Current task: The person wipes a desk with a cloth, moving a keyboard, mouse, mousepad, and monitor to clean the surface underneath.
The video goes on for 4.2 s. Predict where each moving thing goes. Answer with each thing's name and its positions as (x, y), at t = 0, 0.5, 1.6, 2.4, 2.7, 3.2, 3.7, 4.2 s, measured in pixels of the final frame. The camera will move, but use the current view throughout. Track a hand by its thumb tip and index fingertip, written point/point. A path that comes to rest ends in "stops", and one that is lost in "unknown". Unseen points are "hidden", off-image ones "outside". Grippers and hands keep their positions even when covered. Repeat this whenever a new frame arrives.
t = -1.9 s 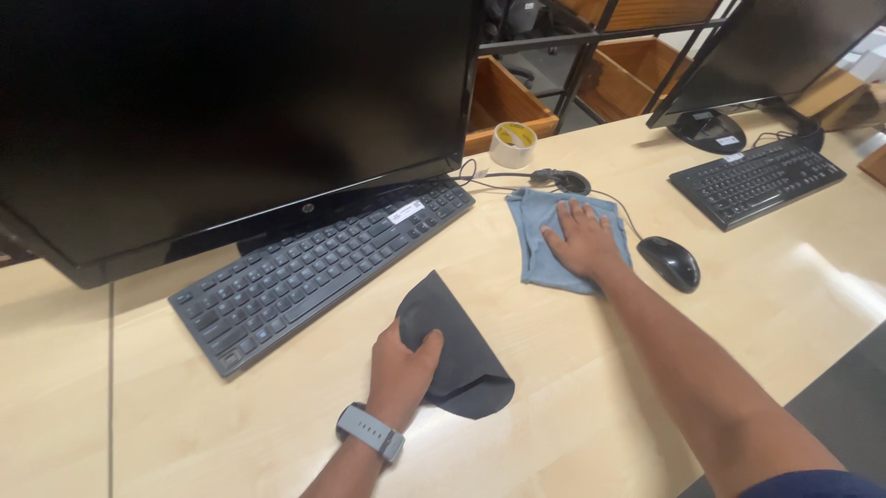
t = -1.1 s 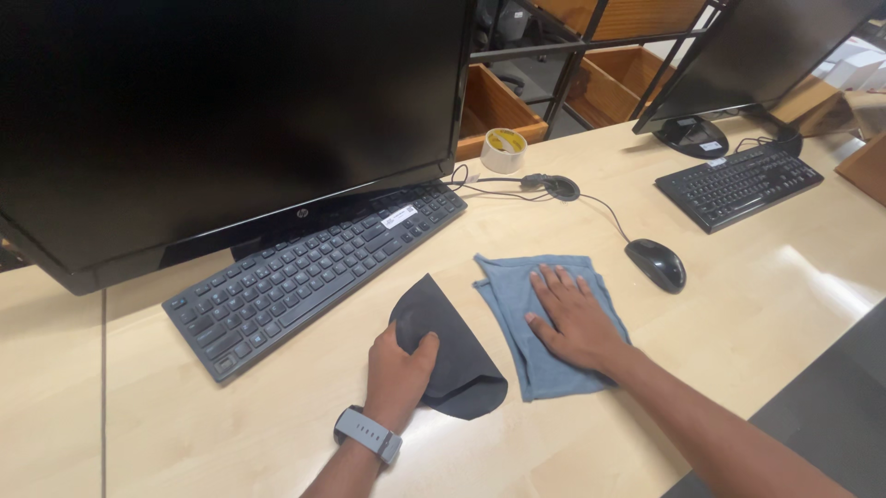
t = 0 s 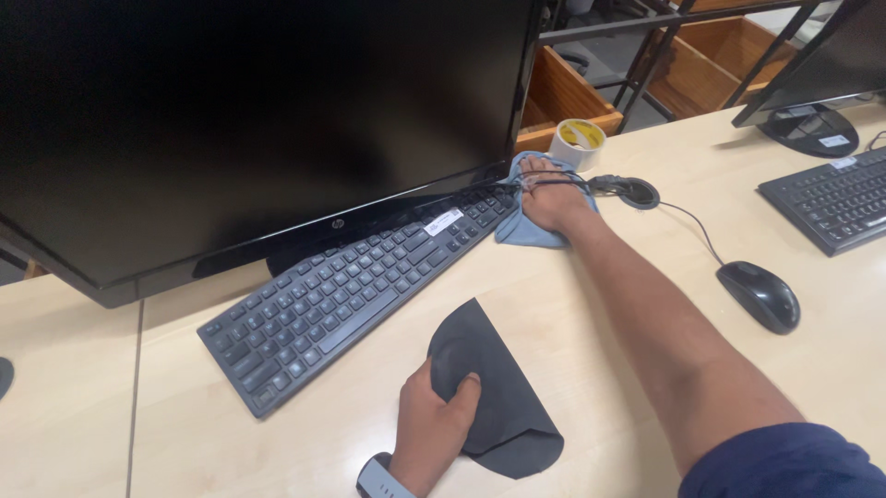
blue cleaning cloth: (544, 205) (547, 209) (670, 418) (640, 273) (638, 243) (639, 237) (642, 299) (710, 469)
left hand: (474, 378)/(476, 364) (474, 379)/(474, 371) (477, 381)/(478, 366) (474, 382)/(478, 371) (473, 381)/(476, 373) (474, 382)/(477, 374) (478, 382)/(480, 368) (491, 376)/(494, 356)
right hand: (528, 191)/(527, 159) (527, 198)/(530, 165) (641, 405)/(649, 348) (614, 254)/(649, 226) (623, 224)/(667, 207) (622, 223)/(663, 206) (614, 287)/(644, 253) (670, 451)/(690, 392)

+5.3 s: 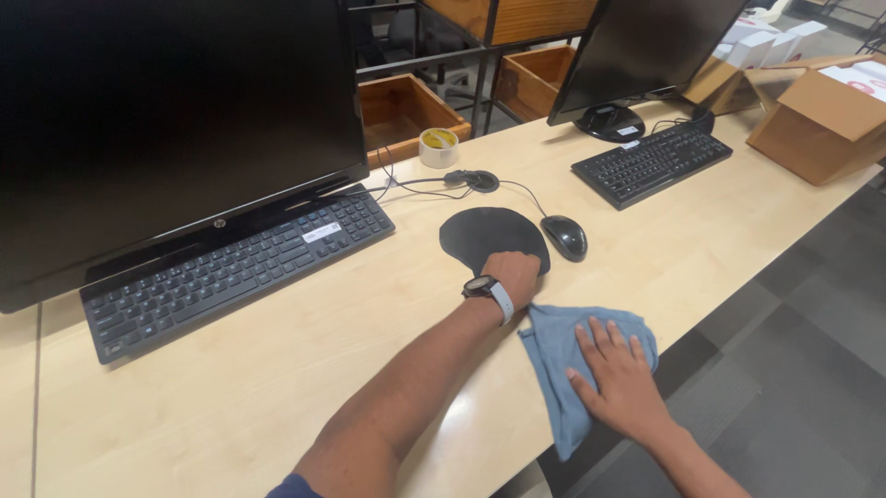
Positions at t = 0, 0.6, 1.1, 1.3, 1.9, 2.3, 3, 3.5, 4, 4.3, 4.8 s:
blue cleaning cloth: (588, 371) (491, 423) (426, 335) (411, 303) (407, 246) (403, 222) (396, 242) (420, 325) (505, 409) (522, 409) (529, 386)
black keyboard with white sticker on its keys: (242, 274) (242, 274) (242, 274) (242, 274) (242, 274) (238, 280) (214, 279) (224, 296) (204, 306) (237, 288) (237, 288)
left hand: (527, 275)/(526, 274) (458, 305)/(451, 295) (251, 319)/(241, 302) (72, 330)/(68, 331) (61, 342)/(83, 358) (81, 333)/(109, 344) (57, 331)/(95, 333) (47, 335)/(79, 340) (62, 341)/(58, 359) (136, 309)/(121, 302) (512, 265)/(500, 266)
right hand: (572, 374)/(582, 327) (469, 450)/(470, 382) (396, 330)/(417, 283) (384, 296)/(409, 256) (385, 233)/(398, 206) (382, 209)/(389, 186) (371, 238)/(387, 206) (391, 323)/(406, 281) (481, 406)/(501, 350) (500, 408)/(522, 354) (506, 399)/(520, 342)

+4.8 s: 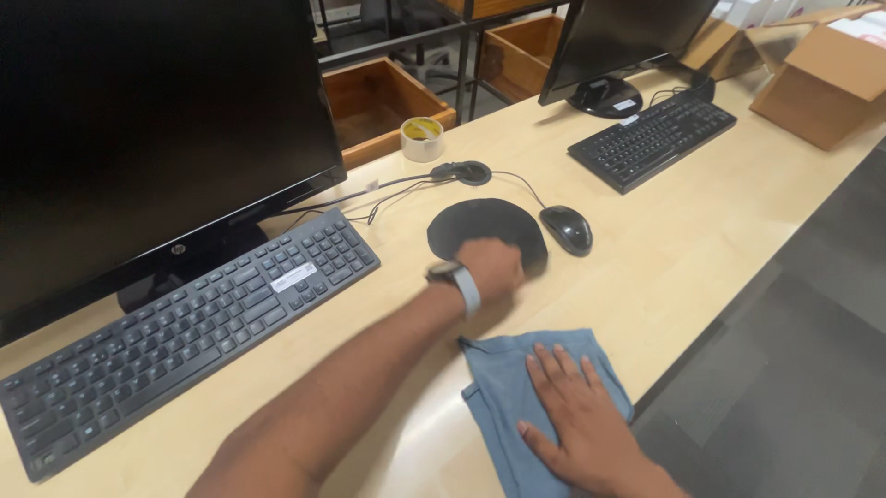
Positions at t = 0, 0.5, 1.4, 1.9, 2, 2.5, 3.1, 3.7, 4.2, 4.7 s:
blue cleaning cloth: (547, 408) (481, 264) (553, 378) (573, 400) (572, 401) (569, 400) (525, 311) (459, 265) (517, 403) (528, 434)
black mousepad with wrist rest: (487, 235) (486, 163) (504, 169) (506, 42) (495, 100) (454, 242) (424, 91) (413, 111) (509, 161) (502, 255)
left hand: (519, 270)/(506, 271) (471, 132)/(461, 141) (495, 130)/(484, 140) (483, 61)/(477, 64) (486, 149)/(486, 145) (453, 208)/(459, 205) (398, 30)/(381, 45) (389, 53)/(376, 66) (495, 169)/(499, 161) (535, 301)/(530, 269)
right hand: (522, 424)/(533, 358) (454, 261)/(463, 224) (535, 366)/(533, 326) (560, 391)/(564, 348) (560, 393)/(563, 348) (557, 393)/(561, 349) (496, 306)/(511, 261) (435, 268)/(441, 226) (489, 412)/(490, 346) (491, 428)/(495, 364)

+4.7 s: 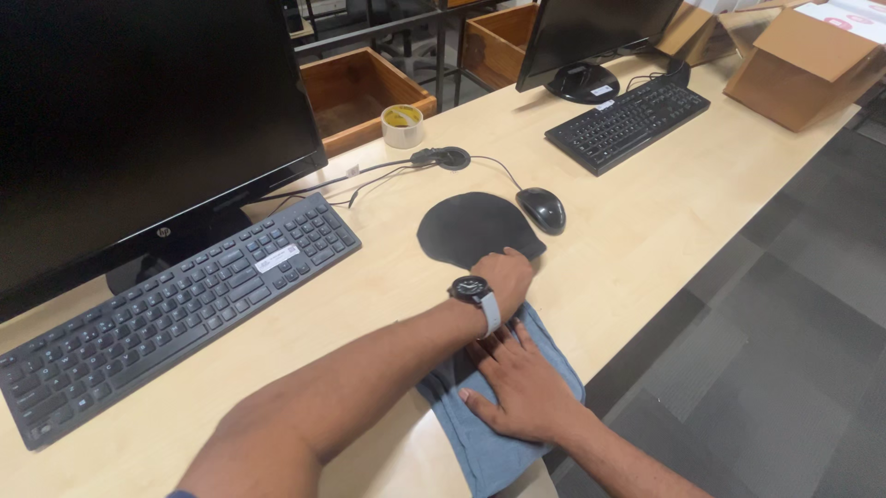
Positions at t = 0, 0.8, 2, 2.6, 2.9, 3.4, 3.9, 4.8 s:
blue cleaning cloth: (501, 397) (477, 415) (422, 383) (391, 327) (378, 310) (366, 314) (366, 452) (369, 458)
black mousepad with wrist rest: (479, 232) (441, 262) stops
black keyboard with white sticker on its keys: (184, 311) (184, 311) (183, 305) (160, 309) (150, 301) (192, 339) (191, 322) (442, 275)
left hand: (511, 275)/(505, 245) (441, 313)/(422, 284) outside/(38, 363) outside outside outside outside (322, 375)/(355, 348)
right hand: (466, 392)/(471, 334) (447, 441)/(450, 369) (386, 388)/(394, 324) (355, 332)/(369, 277) (340, 314)/(357, 263) (322, 318)/(336, 267) (333, 471)/(337, 394) (340, 473)/(349, 391)

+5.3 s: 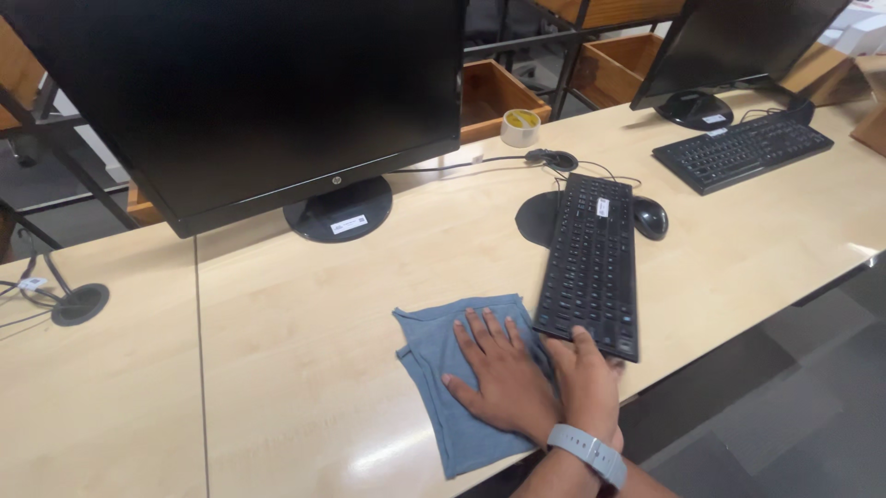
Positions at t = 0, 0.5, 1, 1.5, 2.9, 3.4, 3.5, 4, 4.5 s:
blue cleaning cloth: (478, 380) (484, 380) (482, 378) (493, 345) (440, 208) (438, 239) (441, 220) (426, 173) (445, 183)
black keyboard with white sticker on its keys: (592, 263) (625, 275) (617, 277) (620, 254) stops
left hand: (575, 332)/(579, 328) (691, 387)/(642, 383) (692, 397)/(645, 427) (387, 276)/(367, 258) (223, 288)/(220, 270) stops
right hand: (448, 379)/(461, 324) (449, 378)/(463, 322) (449, 378)/(463, 323) (460, 343)/(477, 292) (412, 199)/(434, 173) (411, 235)/(432, 202) (412, 215)/(431, 186) (392, 151)/(400, 132) (419, 174)/(439, 152)

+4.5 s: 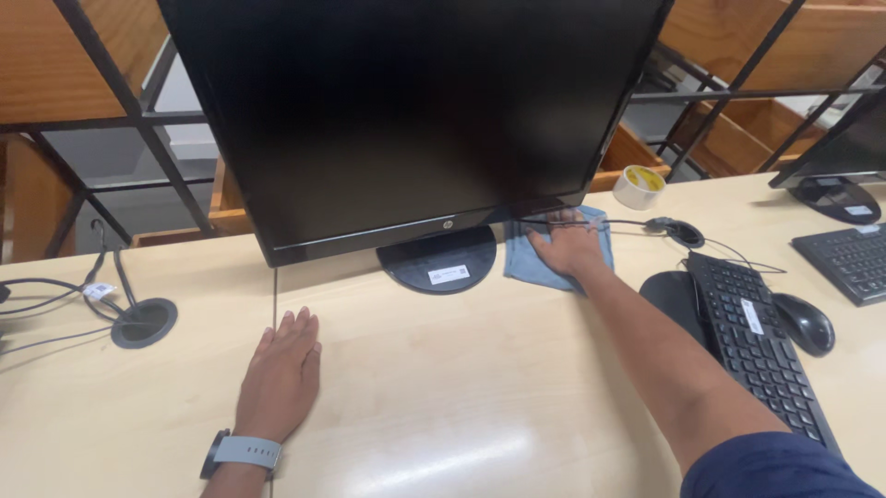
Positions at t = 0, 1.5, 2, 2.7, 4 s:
blue cleaning cloth: (556, 249) (406, 387) (319, 278) (320, 281) (319, 287)
left hand: (317, 346)/(317, 319) (313, 330)/(312, 308) (269, 312)/(265, 295) (281, 309)/(274, 295) (253, 324)/(253, 301)
right hand: (531, 234)/(553, 212) (369, 389)/(387, 326) (284, 271)/(308, 237) (285, 279)/(312, 239) (279, 277)/(313, 236)

